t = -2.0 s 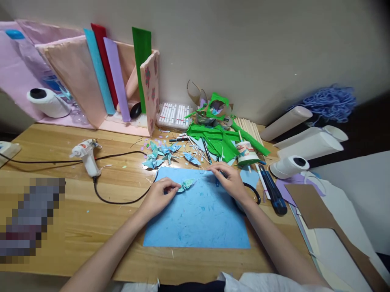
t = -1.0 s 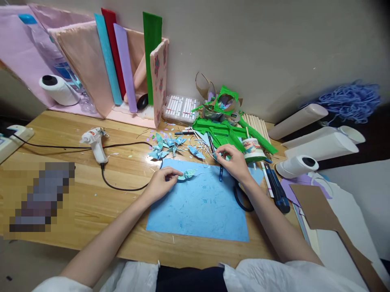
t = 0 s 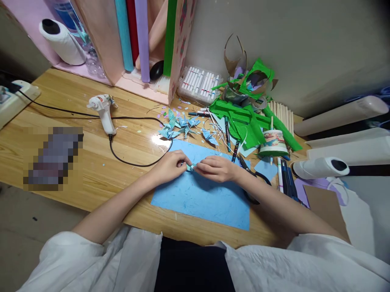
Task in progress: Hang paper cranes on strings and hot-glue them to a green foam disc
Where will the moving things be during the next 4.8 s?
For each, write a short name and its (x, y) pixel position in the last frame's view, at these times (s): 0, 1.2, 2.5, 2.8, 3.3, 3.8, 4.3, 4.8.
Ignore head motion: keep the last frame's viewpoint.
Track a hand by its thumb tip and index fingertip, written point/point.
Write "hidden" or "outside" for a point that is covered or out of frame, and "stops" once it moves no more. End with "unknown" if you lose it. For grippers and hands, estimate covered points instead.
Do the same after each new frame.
left hand: (184, 164)/(191, 166) (189, 170)/(193, 168) (188, 169)/(190, 168) (186, 170)/(190, 169) (187, 172)/(189, 169) (187, 171)/(189, 169) (186, 170)/(191, 168) (187, 162)/(191, 162)
right hand: (200, 172)/(197, 173) (202, 172)/(203, 175) (196, 169)/(195, 170) (195, 169)/(193, 171) (193, 170)/(194, 172) (194, 170)/(195, 173) (194, 171)/(193, 171) (201, 164)/(199, 154)

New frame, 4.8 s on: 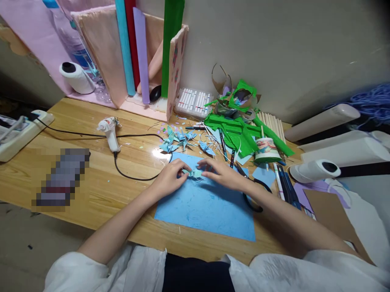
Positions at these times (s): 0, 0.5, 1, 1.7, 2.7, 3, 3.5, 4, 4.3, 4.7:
turquoise paper crane: (195, 174) (189, 166) (185, 154) (177, 158) (173, 154) (172, 157) (170, 160) (175, 141) hidden hidden
blue paper crane: (207, 149) (207, 149) (207, 149) (215, 136) (192, 144) (196, 146) (192, 146) stops
left hand: (187, 174)/(191, 173) (183, 162)/(184, 164) (178, 156)/(181, 154) (171, 150)/(170, 151) (176, 156)/(180, 148) (177, 156)/(180, 148) (177, 168)/(167, 137) (178, 144)/(175, 128) (175, 143)/(171, 129) (222, 190)/(222, 182)
right hand: (201, 174)/(198, 166) (203, 177)/(201, 182) (220, 154)/(217, 152) (226, 137)/(227, 136) (198, 137)/(199, 142) (201, 135)/(204, 142) (197, 132)/(200, 138) (207, 171)/(205, 172) (198, 158)/(193, 153) (239, 206)/(233, 161)

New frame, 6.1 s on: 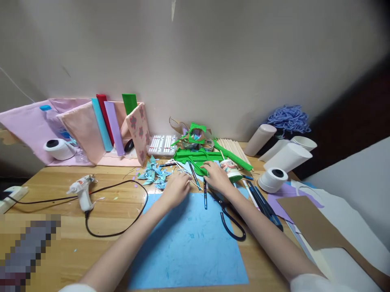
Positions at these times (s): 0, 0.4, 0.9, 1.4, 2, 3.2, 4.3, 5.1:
blue paper crane: (160, 185) (160, 185) (160, 185) (160, 185) (160, 185) hidden (127, 229) (128, 223)
white hot glue gun: (83, 190) (83, 190) (83, 190) (83, 190) (82, 195) (206, 208) (199, 233) (199, 224)
light blue paper scrap: (196, 169) (199, 169) (203, 170) (208, 177) stops
left hand: (188, 183)/(192, 182) (202, 170)/(203, 170) (199, 169)/(201, 169) (146, 211)/(150, 209) (91, 211)/(82, 211) (168, 188)/(167, 189) (134, 214)/(139, 211) (164, 212)/(165, 207)
right hand: (207, 174)/(201, 168) (209, 170)/(206, 168) (212, 167)/(207, 162) (190, 205)/(187, 209) (118, 218)/(116, 212) (199, 218)/(197, 209) (192, 251)/(185, 253) (194, 240)/(190, 230)

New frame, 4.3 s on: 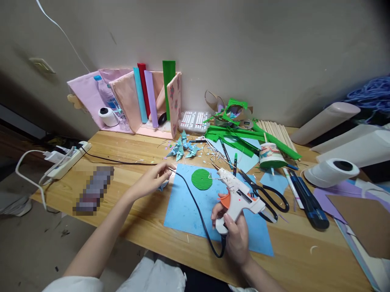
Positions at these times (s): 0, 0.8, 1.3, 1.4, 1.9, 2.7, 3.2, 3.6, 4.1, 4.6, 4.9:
white hot glue gun: (236, 197) (233, 192) (226, 189) (226, 190) (225, 189) (219, 186) (216, 184) (215, 184) stops
left hand: (172, 173)/(174, 172) (195, 178)/(195, 175) (179, 180)/(179, 176) (183, 180)/(182, 176) (186, 175)/(185, 177) (190, 176)/(190, 178) stops
right hand: (225, 211)/(217, 212) (224, 205)/(220, 197) (220, 204)/(215, 196) (220, 204)/(216, 196) (220, 205)/(214, 198) (215, 201)/(211, 204) (213, 198)/(210, 201) (212, 197)/(210, 202) stops

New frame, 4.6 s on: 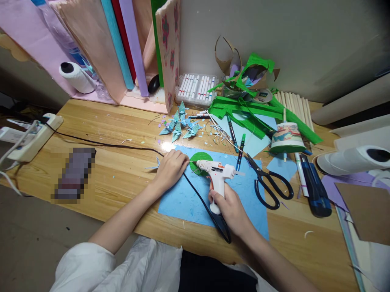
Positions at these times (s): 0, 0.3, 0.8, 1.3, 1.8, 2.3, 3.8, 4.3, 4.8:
blue paper crane: (156, 166) (156, 166) (156, 166) (156, 166) (156, 166) (154, 181) (170, 156) stops
white hot glue gun: (216, 174) (216, 173) (222, 177) (230, 184) (100, 193) (106, 178) (112, 133) stops
left hand: (189, 161)/(187, 162) (189, 162)/(187, 162) (189, 162)/(187, 162) (172, 155)/(174, 157) (86, 215)/(99, 202) (104, 201)/(108, 190) (108, 159)/(100, 148) (173, 164)/(180, 161) (195, 134)/(199, 135)
right hand: (211, 189)/(209, 194) (211, 189)/(209, 193) (213, 191)/(210, 189) (221, 198)/(211, 191) (79, 222)/(94, 199) (146, 188)/(140, 180) (202, 141)/(201, 138) (205, 132)/(205, 133) (215, 120)/(210, 120)

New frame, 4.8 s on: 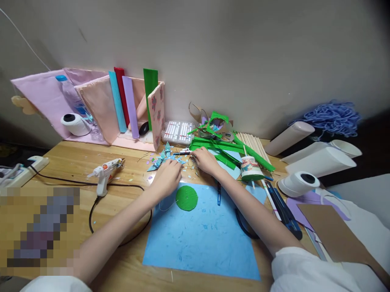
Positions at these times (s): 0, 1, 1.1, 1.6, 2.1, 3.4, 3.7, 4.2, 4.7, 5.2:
black and blue marker pen: (219, 193) (219, 193) (219, 193) (220, 189) (219, 188) (219, 179) stops
bunch of green foam scraps: (217, 149) (217, 149) (217, 149) (219, 142) (218, 143) (222, 137) stops
light blue paper scrap: (226, 164) (227, 158) (225, 157) (215, 155) (220, 150) (225, 148) (224, 148) (223, 148) (223, 148) (219, 148)
left hand: (180, 170)/(183, 170) (194, 159)/(197, 162) (199, 158)/(203, 160) (213, 160)/(218, 147) (210, 165)/(207, 162) (217, 158)/(214, 160) (219, 165)/(214, 161) (212, 147)/(209, 148) (216, 159)/(213, 160) (213, 154)/(212, 155)
right hand: (196, 156)/(192, 157) (210, 161)/(208, 157) (214, 169)/(214, 163) (213, 163)/(220, 157) (223, 157)/(223, 156) (230, 156)/(230, 156) (229, 156)/(229, 156) (229, 157)/(229, 157) (229, 156)/(229, 157) (225, 157)/(226, 157)

